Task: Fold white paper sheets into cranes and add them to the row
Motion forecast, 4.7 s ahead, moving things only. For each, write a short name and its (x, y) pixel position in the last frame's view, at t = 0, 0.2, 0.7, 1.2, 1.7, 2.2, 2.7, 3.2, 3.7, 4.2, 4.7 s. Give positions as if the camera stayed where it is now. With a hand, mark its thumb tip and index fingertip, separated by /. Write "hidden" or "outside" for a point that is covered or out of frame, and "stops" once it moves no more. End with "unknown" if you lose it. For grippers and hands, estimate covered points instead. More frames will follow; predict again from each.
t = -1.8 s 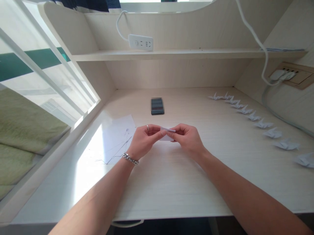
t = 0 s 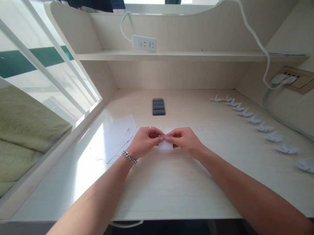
left hand: (167, 138)/(165, 138) (167, 139)/(166, 138) (165, 137)/(166, 136) (164, 138)/(166, 138) (167, 140)/(167, 138) (166, 136)/(168, 131) (167, 134)/(166, 129) (169, 135)/(166, 133) (168, 133)/(165, 128) (166, 132)/(164, 127) (166, 131)/(164, 128)
right hand: (165, 139)/(164, 139) (168, 139)/(167, 137) (171, 139)/(169, 135) (172, 140)/(173, 138) (169, 139)/(167, 139) (170, 138)/(169, 136) stops

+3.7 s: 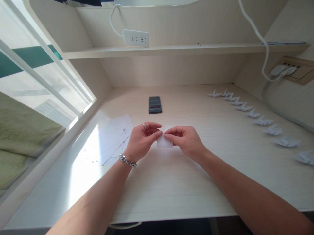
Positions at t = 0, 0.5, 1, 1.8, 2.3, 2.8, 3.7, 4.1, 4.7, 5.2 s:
left hand: (163, 132)/(161, 127) (161, 131)/(159, 126) (161, 130)/(159, 127) (164, 134)/(162, 131) (162, 130)/(162, 128) (164, 135)/(160, 132) (163, 132)/(153, 128) (160, 129)/(149, 126) (164, 132)/(155, 127) (163, 131)/(155, 126)
right hand: (165, 135)/(164, 135) (165, 136)/(164, 136) (165, 135)/(164, 135) (164, 138)/(163, 136) (164, 138)/(163, 141) (164, 139)/(163, 143) (163, 138)/(167, 143) stops

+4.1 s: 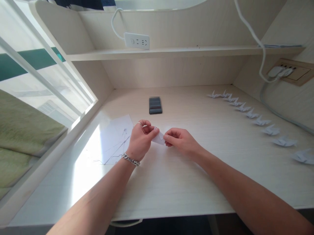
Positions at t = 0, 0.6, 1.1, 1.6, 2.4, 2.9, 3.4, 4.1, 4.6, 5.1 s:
small folded white paper: (159, 138) (161, 139) (161, 139) (163, 139) (154, 132) (168, 144) (170, 142) (160, 131) (161, 132) (164, 137)
left hand: (161, 129)/(150, 126) (164, 131)/(155, 127) (163, 131)/(155, 125) (160, 127)/(156, 123) (156, 125)/(154, 129) (164, 139)/(165, 142) (160, 140)/(164, 141) (165, 131)/(162, 134) (165, 132)/(161, 127) (167, 136)/(166, 135)
right hand: (164, 137)/(166, 141) (163, 135)/(167, 140) (164, 135)/(167, 140) (165, 135)/(166, 139) (170, 137)/(171, 140) (168, 136)/(169, 140) (171, 136)/(172, 140) (165, 134)/(166, 138) (165, 128)/(168, 129) (167, 135)/(168, 134)

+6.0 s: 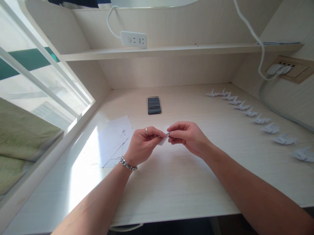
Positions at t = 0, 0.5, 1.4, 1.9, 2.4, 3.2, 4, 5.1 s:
left hand: (164, 136)/(166, 138) (164, 136)/(165, 138) (164, 137)/(166, 139) (167, 138)/(168, 139) (165, 137)/(167, 138) (165, 137)/(167, 139) (166, 138)/(166, 136) (164, 136)/(164, 132)
right hand: (169, 134)/(168, 131) (171, 134)/(168, 132) (171, 131)/(168, 131) (167, 134)/(167, 133) (167, 131)/(168, 130) (169, 132)/(169, 130) (166, 137)/(167, 138) (166, 134)/(166, 136)

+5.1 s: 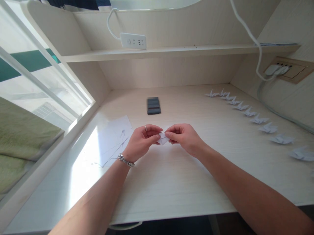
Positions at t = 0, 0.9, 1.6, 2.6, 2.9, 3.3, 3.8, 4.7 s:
left hand: (163, 135)/(162, 131) (164, 134)/(162, 131) (166, 137)/(161, 130) (166, 134)/(160, 126) (165, 135)/(159, 128) (166, 137)/(161, 130) (162, 132)/(155, 127) (165, 133)/(163, 133)

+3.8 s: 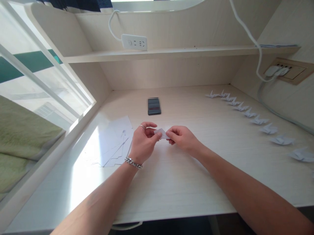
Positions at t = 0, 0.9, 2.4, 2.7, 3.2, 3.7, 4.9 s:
small folded white paper: (162, 134) (161, 134) (160, 135) (163, 137) (161, 133) (171, 135) (164, 136)
left hand: (163, 132)/(155, 127) (165, 133)/(163, 133) (166, 135)/(164, 136) (165, 135)/(163, 137) (164, 132)/(162, 134) (162, 139)/(163, 142) (170, 138)/(167, 143)
right hand: (165, 132)/(168, 139) (168, 132)/(168, 136) (167, 135)/(166, 138) (171, 137)/(169, 140) (167, 132)/(167, 135) (175, 127)/(175, 130) (168, 130)/(169, 133)

